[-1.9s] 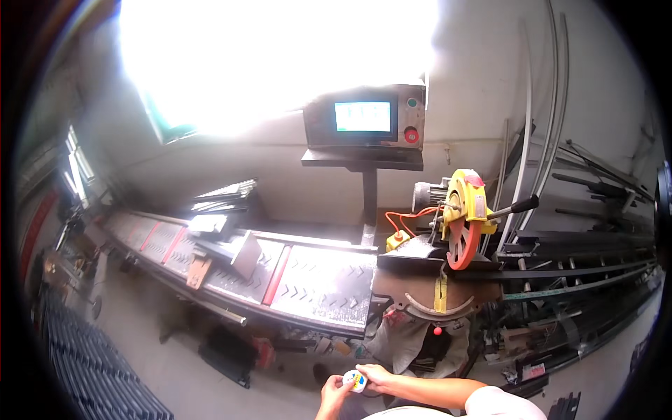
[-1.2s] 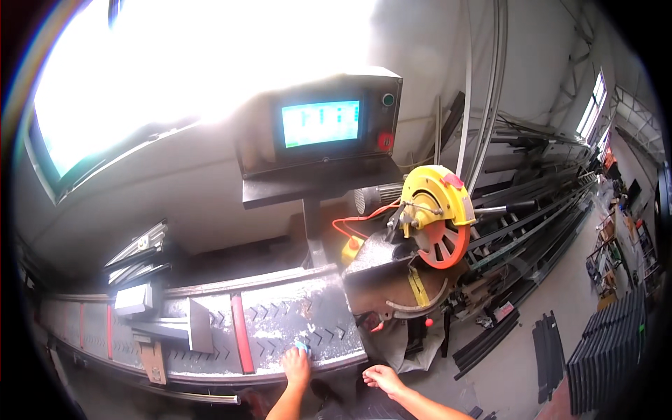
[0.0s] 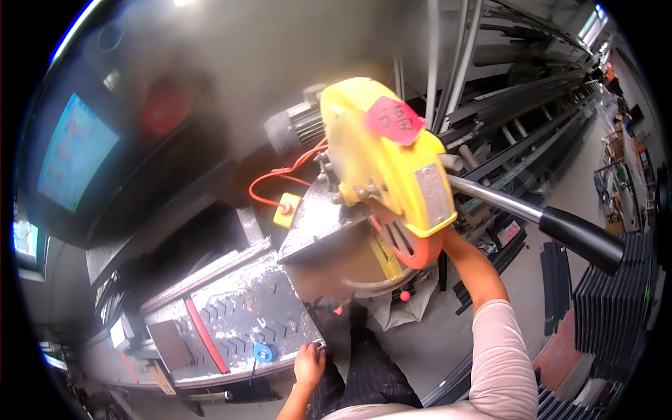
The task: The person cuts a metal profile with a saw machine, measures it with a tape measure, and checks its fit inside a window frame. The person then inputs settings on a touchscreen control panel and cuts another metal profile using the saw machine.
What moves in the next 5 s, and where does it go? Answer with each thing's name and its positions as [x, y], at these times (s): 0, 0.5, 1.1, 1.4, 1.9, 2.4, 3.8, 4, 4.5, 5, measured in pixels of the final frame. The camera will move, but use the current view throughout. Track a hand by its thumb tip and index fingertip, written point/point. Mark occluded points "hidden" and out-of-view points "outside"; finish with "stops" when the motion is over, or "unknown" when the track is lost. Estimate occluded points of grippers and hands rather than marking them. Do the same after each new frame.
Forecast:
yellow chop saw head with lever: [388, 168] [388, 168] [388, 168] [388, 168] [388, 168] [388, 168] [392, 181] [405, 199] [386, 207] [380, 210]
dark grey metal profile: hidden hidden [319, 269] [299, 276] [294, 278] [289, 279] [274, 268] [273, 268] [252, 276] [260, 266]
dark grey metal profile: hidden hidden [321, 272] [301, 279] [296, 280] [290, 282] [275, 272] [275, 271] [254, 279] [262, 267]
left hand: [323, 353]/[319, 347] [309, 327]/[306, 321] [253, 308]/[246, 300] [221, 317]/[214, 306] [206, 313]/[202, 302] [294, 282]/[282, 267] [302, 270]/[289, 266] [302, 271]/[288, 266] [294, 271]/[281, 265] [290, 272]/[278, 267]
right hand: [417, 208]/[416, 205] [355, 258]/[354, 256] [360, 261]/[362, 264] [375, 237]/[375, 242] [375, 234]/[375, 240] [353, 243]/[353, 250] [516, 300]/[532, 253] [482, 328]/[498, 298] [460, 322]/[471, 313] [450, 321]/[459, 314]

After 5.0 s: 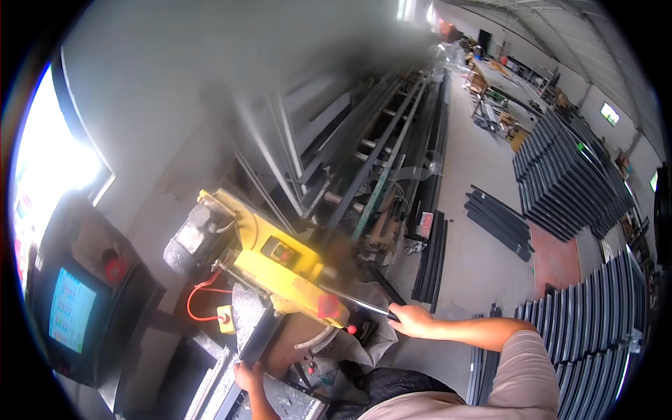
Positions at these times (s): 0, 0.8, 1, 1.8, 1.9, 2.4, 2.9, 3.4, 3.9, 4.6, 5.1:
blue and white tape measure: outside outside outside outside outside outside outside [497, 394] [426, 419] [429, 415] [442, 414]
yellow chop saw head with lever: [289, 281] [287, 280] [282, 265] [252, 251] stops
dark grey metal profile: [242, 378] [236, 392] [259, 383] [285, 399] [284, 400] [281, 401] [281, 401] [281, 401] [270, 391] [275, 394] [290, 407]
dark grey metal profile: [244, 379] [239, 393] [261, 386] [286, 401] [286, 402] [282, 403] [282, 403] [282, 403] [271, 396] [277, 403] [295, 417]
left hand: [259, 366]/[248, 367] [259, 368]/[243, 364] [265, 370]/[262, 366] outside/[290, 415] outside outside outside outside [364, 403]/[366, 398] [364, 405]/[364, 399] [356, 418]/[359, 414]
right hand: [391, 321]/[395, 313] [392, 320]/[398, 308] [381, 295]/[392, 274] [337, 406]/[325, 394] [336, 411]/[325, 400] outside outside [482, 394]/[483, 395] [404, 416]/[410, 419] [407, 412]/[412, 415] [421, 407]/[430, 403]

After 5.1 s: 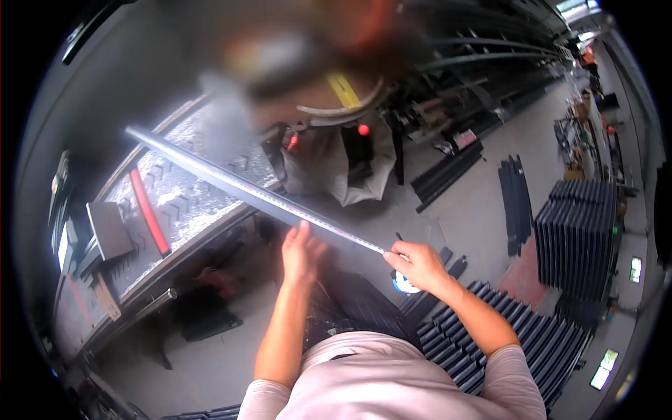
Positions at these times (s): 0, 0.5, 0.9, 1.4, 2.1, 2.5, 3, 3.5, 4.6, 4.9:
blue and white tape measure: [405, 280] [419, 287] [408, 287] [389, 312] [387, 306] [394, 307] [398, 308] [399, 303] stops
dark grey metal profile: [239, 190] [237, 179] [231, 181] [235, 199] [240, 190] [220, 200] [198, 208] [190, 211] [186, 196] [186, 197]
left hand: [305, 223]/[309, 224] [292, 211]/[300, 213] [301, 226]/[304, 231] [283, 231]/[291, 220] [265, 226]/[300, 219] [235, 225]/[270, 219] [216, 228]/[252, 219] [211, 231]/[249, 217] [210, 218]/[252, 205] [211, 220]/[252, 207]
right hand: [387, 254]/[396, 261] [404, 260]/[408, 267] [393, 263]/[397, 270] [370, 288]/[373, 301] [369, 280]/[372, 293] [372, 280]/[379, 287] [376, 280]/[386, 283] [379, 277]/[387, 278] [379, 270]/[390, 274] unknown

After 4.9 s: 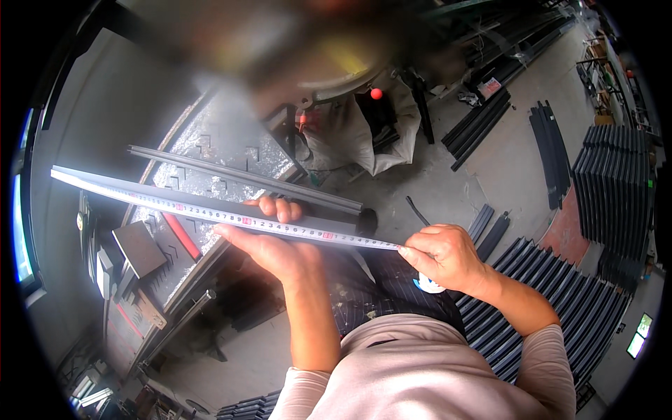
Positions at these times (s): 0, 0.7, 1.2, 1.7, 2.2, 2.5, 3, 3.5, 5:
blue and white tape measure: [430, 282] [430, 284] [402, 284] [348, 242] [236, 217] [227, 223] [227, 223] [227, 223] hidden
dark grey metal profile: [202, 203] [199, 198] [160, 240] [116, 261] [118, 217] [155, 171] [177, 155] [188, 158] [407, 234]
dark grey metal profile: [250, 178] [250, 178] [250, 178] [250, 178] [250, 178] [231, 173] [201, 164] [200, 163] [387, 234]
left hand: [215, 229]/[255, 206] [226, 227]/[269, 207] [207, 264]/[231, 254] [153, 277]/[174, 263] [151, 226]/[167, 228] [208, 201]/[222, 196] [226, 195]/[201, 165] [241, 179]/[236, 156] [423, 264]/[416, 237]

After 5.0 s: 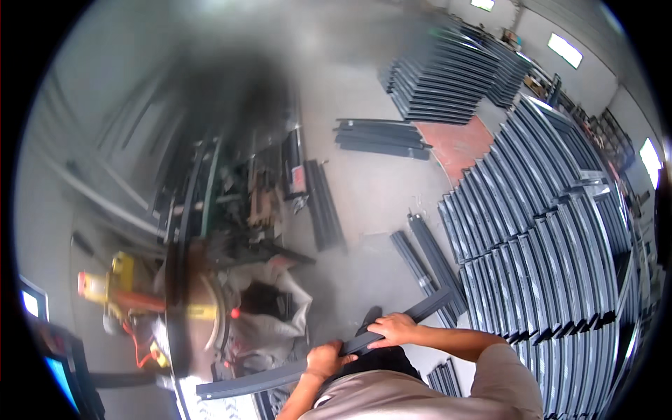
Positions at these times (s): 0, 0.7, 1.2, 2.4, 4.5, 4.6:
dark grey metal profile: [331, 358] [410, 189] [400, 70] [496, 69] [578, 184] [578, 184]
dark grey metal profile: [332, 363] [388, 210] [376, 88] [482, 75] [561, 183] [561, 183]
left hand: [358, 358]/[340, 350] [414, 204]/[407, 201] [431, 97]/[431, 98] [499, 74]/[498, 81] [576, 175]/[577, 177] [575, 176]/[577, 179]
right hand: [373, 346]/[375, 330] [430, 230]/[431, 241] [425, 114]/[431, 115] [499, 88]/[498, 92] [572, 177]/[570, 179] [572, 177]/[570, 179]

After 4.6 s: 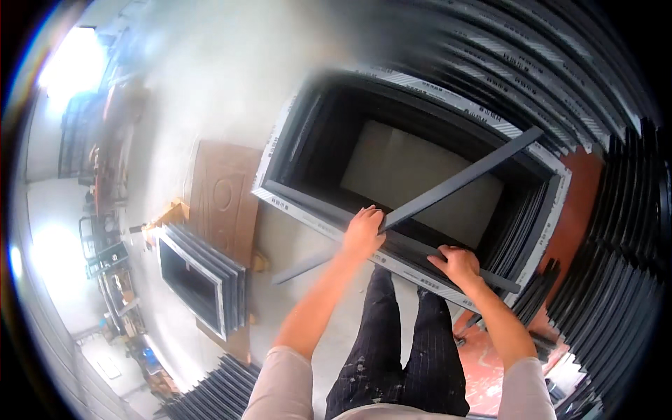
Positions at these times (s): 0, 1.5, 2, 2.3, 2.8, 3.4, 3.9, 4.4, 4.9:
dark grey metal profile: [412, 208] [372, 200] [401, 208] [402, 203] [354, 195] [359, 181] [419, 196] [502, 357] outside
dark grey metal profile: [394, 241] [419, 273] [417, 264] [409, 257] [425, 273] [415, 275] [430, 286] [480, 378] outside
left hand: [381, 235]/[379, 221] [346, 226]/[344, 214] [355, 239]/[346, 221] [360, 238]/[350, 222] [334, 227]/[330, 208] [326, 225]/[326, 209] [355, 239]/[347, 226] [450, 339]/[458, 328] outside
right hand: [430, 258]/[444, 257] [399, 267]/[408, 263] [413, 277]/[423, 270] [412, 273]/[424, 264] [402, 269]/[413, 264] [403, 264]/[407, 259] [423, 286]/[428, 288] [440, 404]/[432, 404] outside

